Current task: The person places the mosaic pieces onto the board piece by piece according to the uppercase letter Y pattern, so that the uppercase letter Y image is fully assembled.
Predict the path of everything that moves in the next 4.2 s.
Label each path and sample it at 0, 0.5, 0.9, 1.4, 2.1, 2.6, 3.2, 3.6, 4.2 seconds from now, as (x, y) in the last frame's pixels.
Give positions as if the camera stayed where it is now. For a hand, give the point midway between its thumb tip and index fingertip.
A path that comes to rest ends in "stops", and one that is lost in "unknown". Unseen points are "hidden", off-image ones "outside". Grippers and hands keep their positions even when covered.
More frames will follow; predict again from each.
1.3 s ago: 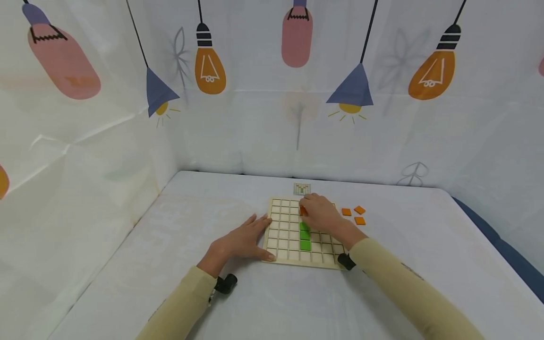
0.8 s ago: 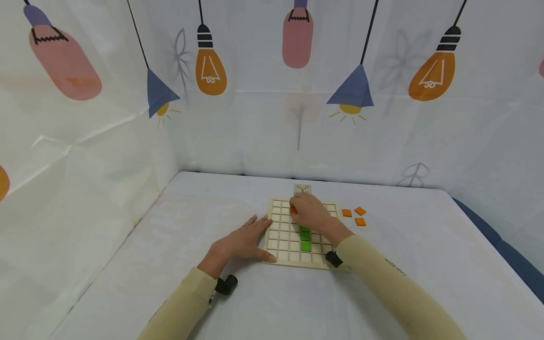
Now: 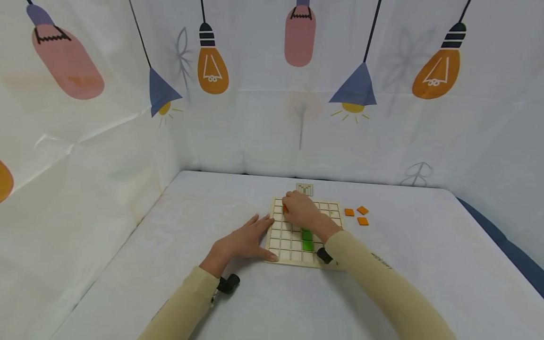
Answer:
right hand: (286, 211) (287, 211) (288, 212) (295, 217) (308, 219) (321, 217) (334, 217) (341, 215) (349, 215)

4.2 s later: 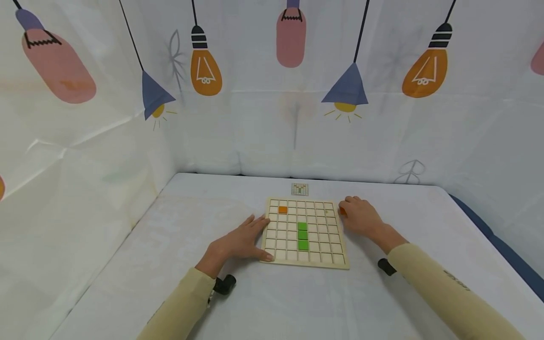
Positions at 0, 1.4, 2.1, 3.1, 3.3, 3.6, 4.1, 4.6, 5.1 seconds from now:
orange square mosaic tile: (343, 212) (343, 212) (334, 212) (317, 212) (313, 212) (308, 213) (301, 215) (295, 216) (292, 217)
right hand: (344, 214) (346, 215) (337, 214) (318, 215) (313, 217) (308, 217) (300, 220) (295, 219) (292, 219)

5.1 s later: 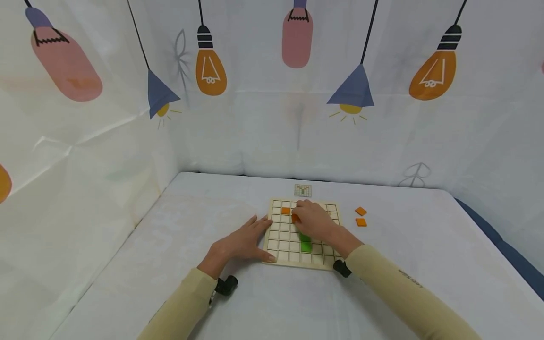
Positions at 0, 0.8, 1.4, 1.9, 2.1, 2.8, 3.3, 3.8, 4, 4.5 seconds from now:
right hand: (295, 220) (294, 221) (301, 223) (314, 221) (319, 222) (335, 222) (346, 222) (357, 225) (359, 226) (364, 228)

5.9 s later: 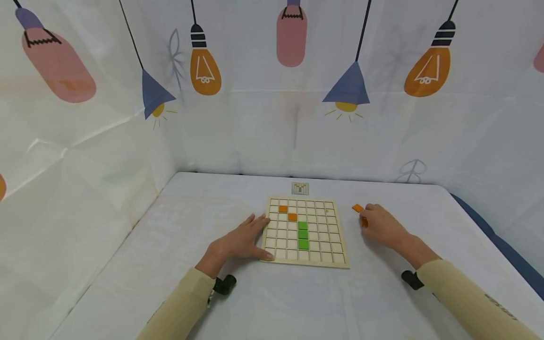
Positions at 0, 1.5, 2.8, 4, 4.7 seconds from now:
orange square mosaic tile: (363, 221) (338, 215) (314, 217) stops
right hand: (366, 227) (337, 218) (314, 220) (312, 221) (322, 220)

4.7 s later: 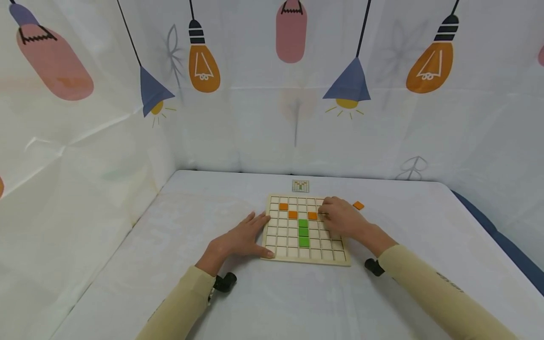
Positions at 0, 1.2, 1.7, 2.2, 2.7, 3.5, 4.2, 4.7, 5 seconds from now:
orange square mosaic tile: (359, 205) hidden hidden (357, 206) (356, 206) (356, 208) (348, 208) (338, 208) (333, 208)
right hand: (323, 218) (348, 211) (355, 208) (360, 208) (362, 210) (360, 212) (349, 210) (339, 211) (334, 210)

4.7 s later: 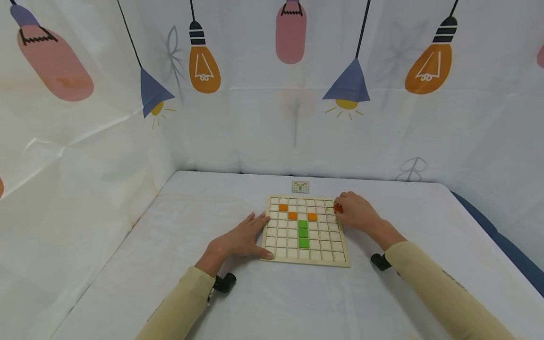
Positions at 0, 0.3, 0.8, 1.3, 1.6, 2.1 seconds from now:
orange square mosaic tile: (338, 208) (333, 208) (325, 207) (322, 208) stops
right hand: (339, 211) (334, 210) (326, 212) (322, 212) (321, 211) (329, 208)

